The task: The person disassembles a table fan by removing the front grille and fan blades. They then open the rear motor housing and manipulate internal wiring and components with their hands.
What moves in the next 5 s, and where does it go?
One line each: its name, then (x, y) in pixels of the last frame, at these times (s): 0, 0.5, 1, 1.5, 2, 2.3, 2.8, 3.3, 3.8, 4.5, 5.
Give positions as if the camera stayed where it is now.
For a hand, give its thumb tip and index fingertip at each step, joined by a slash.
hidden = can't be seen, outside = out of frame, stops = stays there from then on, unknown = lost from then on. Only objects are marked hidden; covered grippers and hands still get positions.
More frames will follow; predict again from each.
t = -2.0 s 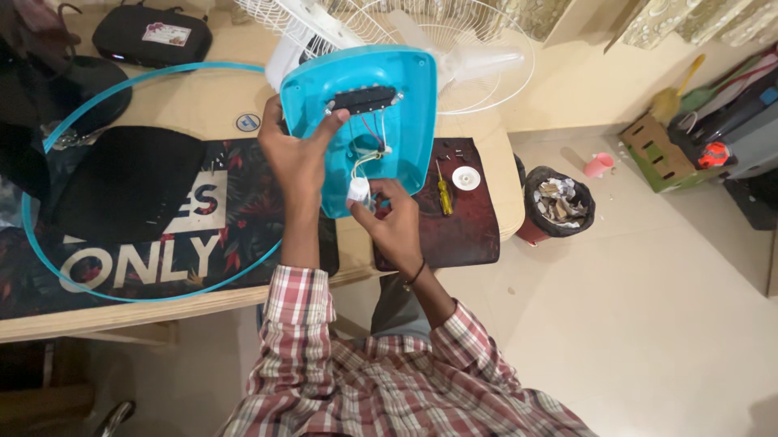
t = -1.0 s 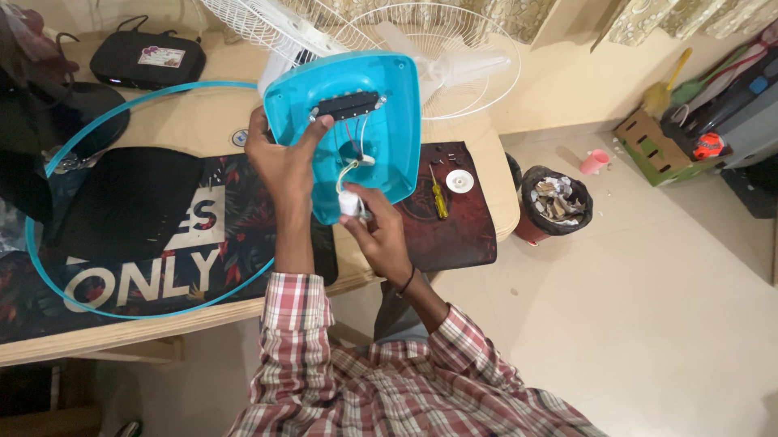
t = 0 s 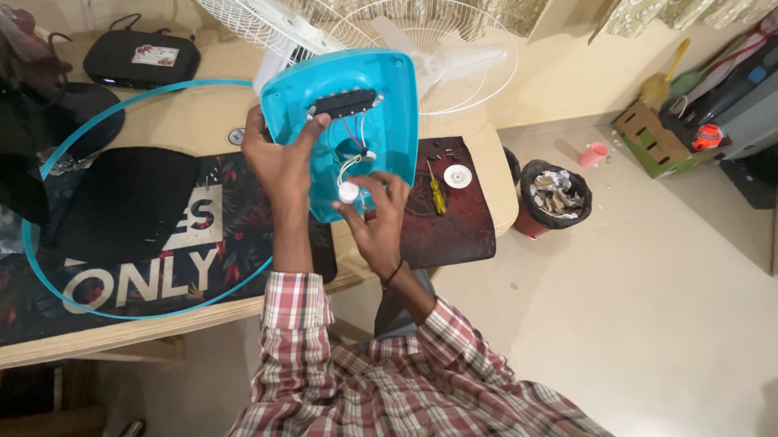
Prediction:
table fan with turquoise base: (342, 129) (343, 130) (346, 125) (349, 112) (356, 117) (356, 116) (356, 124) (360, 107) (353, 90) (341, 84) (342, 89)
white cylindrical capacitor: (349, 192) (356, 200) (341, 190) (342, 143) (353, 133) (359, 127) (356, 135) (361, 119) (350, 100) (333, 89) (332, 88)
left hand: (325, 116)/(289, 99) (325, 116)/(290, 103) (328, 107)/(298, 97) (328, 92)/(301, 84) (331, 121)/(293, 57) (307, 104)/(264, 62) (352, 167)/(332, 123) (351, 137)/(340, 107) (342, 119)/(331, 84) (330, 107)/(314, 78) (332, 105)/(315, 80)
right hand: (336, 204)/(351, 183) (354, 201)/(362, 173) (336, 196)/(350, 173) (345, 140)/(355, 126) (358, 128)/(364, 120) (366, 124)/(369, 115) (364, 130)/(367, 121) (368, 117)/(370, 109) (362, 99)/(362, 88) (409, 152)/(400, 146) (456, 186)/(450, 182)

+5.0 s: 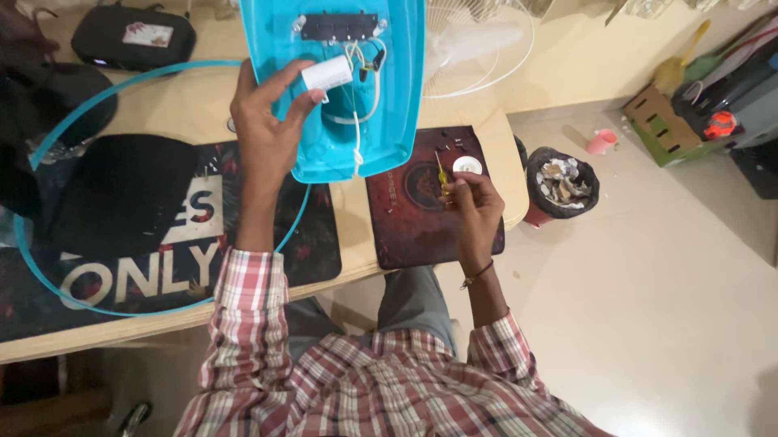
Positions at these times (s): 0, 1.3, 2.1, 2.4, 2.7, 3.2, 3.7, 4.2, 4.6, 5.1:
white cylindrical capacitor: (327, 74) (338, 86) (332, 81) (334, 83) (336, 85) (339, 90) stops
left hand: (327, 94)/(308, 66) (334, 104)/(318, 75) (326, 101)/(311, 69) (327, 103)/(312, 71) (330, 105)/(315, 73) (327, 99)/(317, 77) (332, 103)/(317, 83) stops
right hand: (460, 180)/(454, 176) (407, 165)/(409, 156) (338, 114)/(338, 105) (337, 114)/(338, 107) (336, 112)/(337, 109) (337, 117)/(341, 116) (334, 115)/(339, 114) (331, 115)/(339, 114) (328, 113)/(339, 115) (327, 129)/(343, 117)

